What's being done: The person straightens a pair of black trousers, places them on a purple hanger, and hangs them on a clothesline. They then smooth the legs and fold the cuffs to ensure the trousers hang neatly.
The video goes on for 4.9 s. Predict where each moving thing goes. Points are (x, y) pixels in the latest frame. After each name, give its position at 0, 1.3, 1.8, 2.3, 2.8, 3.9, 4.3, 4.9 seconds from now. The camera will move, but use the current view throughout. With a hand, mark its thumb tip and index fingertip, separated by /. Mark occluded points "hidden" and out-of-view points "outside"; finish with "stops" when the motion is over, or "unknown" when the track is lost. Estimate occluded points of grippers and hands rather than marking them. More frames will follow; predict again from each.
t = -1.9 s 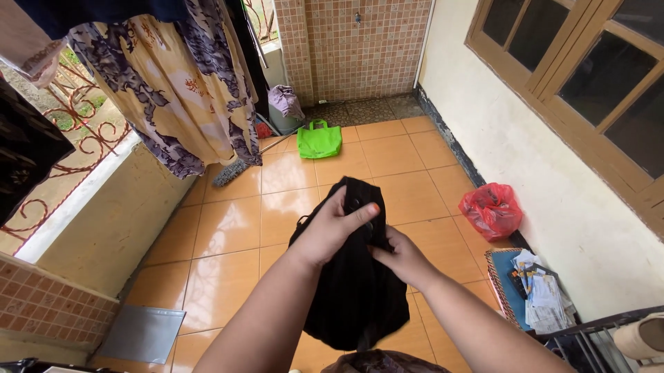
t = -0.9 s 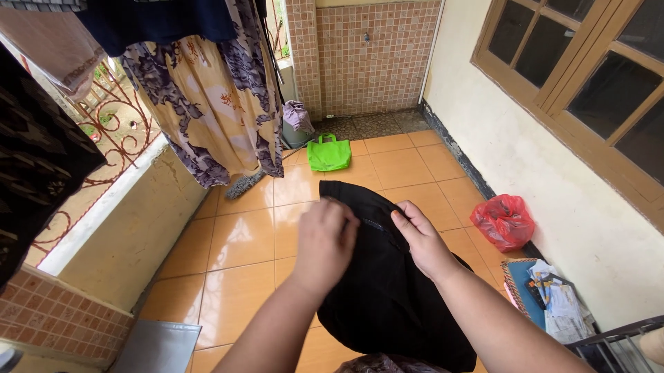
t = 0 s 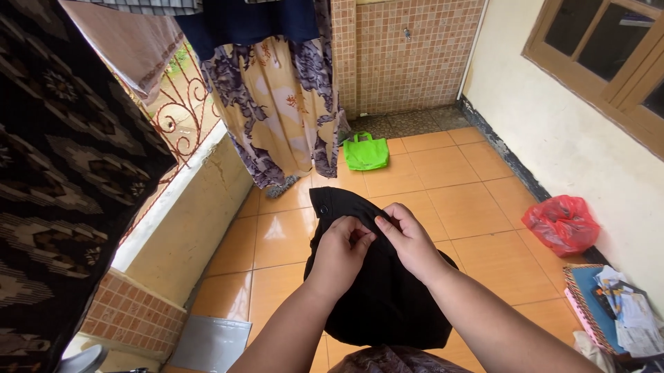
black trousers: (378, 285) (362, 281) (385, 275) (428, 277) (457, 278) (511, 287) (492, 307) (435, 289)
left hand: (372, 235)/(367, 236) (327, 218)/(327, 221) (364, 212)/(361, 218) (402, 216)/(398, 220) (419, 207)/(410, 211) (514, 221)/(526, 205) (493, 228)/(503, 208) (418, 261)/(406, 242)
right hand: (378, 218)/(377, 227) (358, 248)/(358, 232) (390, 235)/(389, 220) (435, 236)/(432, 223) (476, 245)/(476, 233) (500, 254)/(490, 238) (475, 264)/(467, 240) (439, 244)/(441, 238)

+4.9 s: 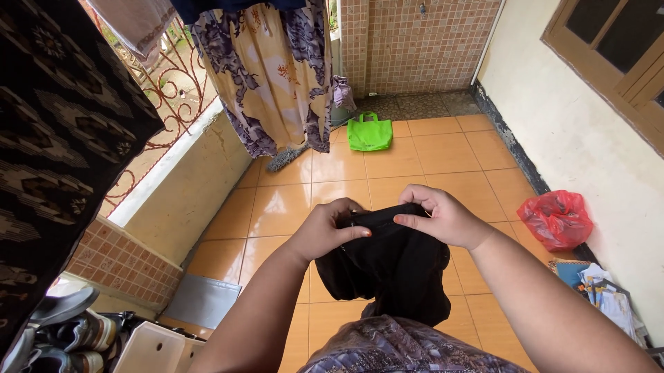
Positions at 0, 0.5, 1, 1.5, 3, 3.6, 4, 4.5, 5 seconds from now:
black trousers: (387, 261) (364, 252) (342, 240) (338, 236) (476, 230) (534, 85) outside outside outside
left hand: (373, 234)/(367, 215) (314, 244)/(298, 237) (272, 227)/(256, 212) (264, 229)/(250, 216) (461, 147)/(453, 122) outside outside outside outside
right hand: (396, 220)/(400, 214) (400, 196)/(406, 193) (400, 217)/(426, 226) (413, 200)/(431, 192) (528, 120)/(496, 149) outside unknown

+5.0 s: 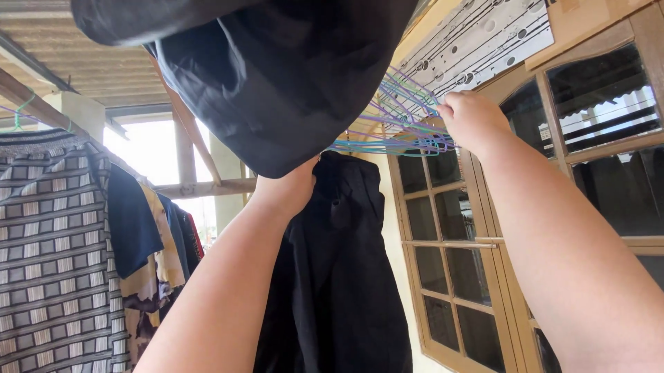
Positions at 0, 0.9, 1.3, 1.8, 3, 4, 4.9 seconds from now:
black trousers: (337, 282) (362, 335) outside outside hidden hidden hidden
purple wire hanger: (399, 104) (436, 118) (420, 206) outside hidden hidden hidden
left hand: (306, 172)/(312, 157) (332, 211)/(336, 203) (321, 285)/(327, 275) outside unknown
right hand: (442, 108)/(445, 113) (505, 138)/(504, 138) (532, 221)/(527, 216) outside unknown

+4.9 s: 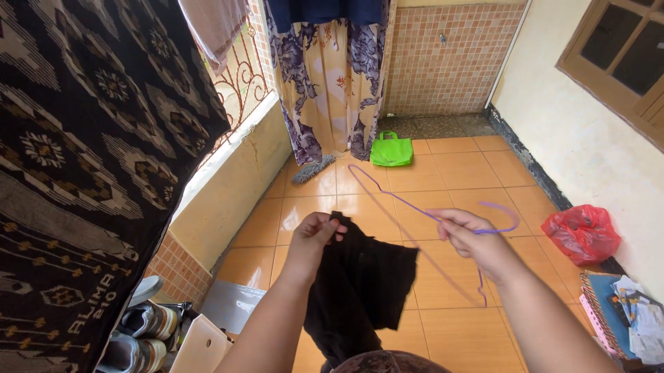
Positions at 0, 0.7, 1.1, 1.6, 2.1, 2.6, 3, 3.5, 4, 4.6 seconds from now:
black trousers: (355, 285) (304, 275) (320, 283) (341, 283) (343, 260) (341, 274) (328, 264) (323, 239) (374, 241) (479, 223)
purple wire hanger: (436, 233) (415, 253) (409, 246) (395, 233) (391, 218) (362, 208) (340, 189) (307, 168) (347, 154) (436, 149)
left hand: (337, 221)/(338, 223) (303, 205)/(315, 209) (308, 212)/(313, 211) (336, 208)/(334, 205) (332, 209)/(309, 195) (313, 193)/(319, 191) (286, 183)/(296, 178) (242, 169)/(251, 165) (286, 161)/(293, 155) (383, 154)/(388, 149)
right hand: (446, 225)/(430, 214) (426, 235)/(407, 232) (421, 228)/(403, 227) (415, 214)/(397, 209) (395, 195)/(378, 195) (372, 171)/(377, 161) (358, 258)/(358, 244) (396, 247)/(404, 241) (452, 213)/(455, 197) (573, 182)/(557, 157)

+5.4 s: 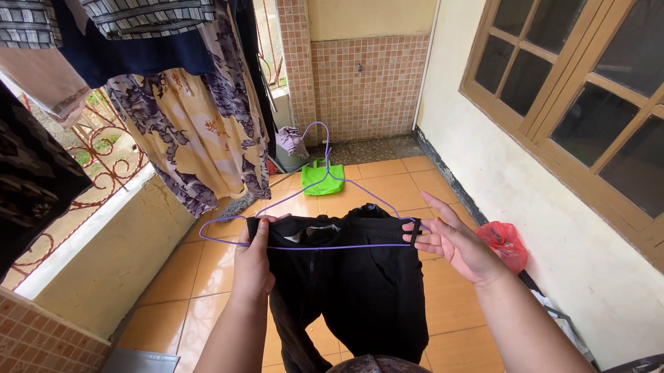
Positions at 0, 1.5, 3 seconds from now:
black trousers: (348, 282) (239, 297) (173, 227)
purple wire hanger: (322, 209) (199, 225) outside
left hand: (267, 214)/(277, 217) (125, 275)/(136, 254) (112, 304)/(106, 289)
right hand: (437, 219)/(424, 193) (311, 196)/(312, 191) (226, 71)/(232, 84)

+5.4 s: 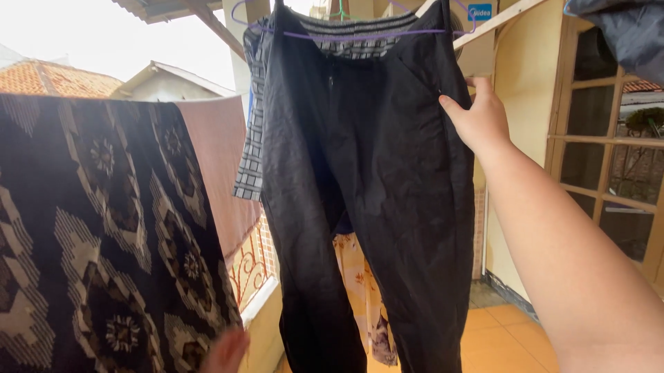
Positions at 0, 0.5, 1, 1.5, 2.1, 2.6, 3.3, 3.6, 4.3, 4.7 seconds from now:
black trousers: (365, 186) (370, 200) (380, 185) (374, 196) (375, 219) (405, 241) (413, 267) (416, 278) (428, 292) (429, 281)
right hand: (439, 98)/(468, 83) (436, 140)/(458, 141) (492, 139)/(519, 140) (481, 218)/(491, 218) (492, 303)/(481, 282) outside outside outside outside outside

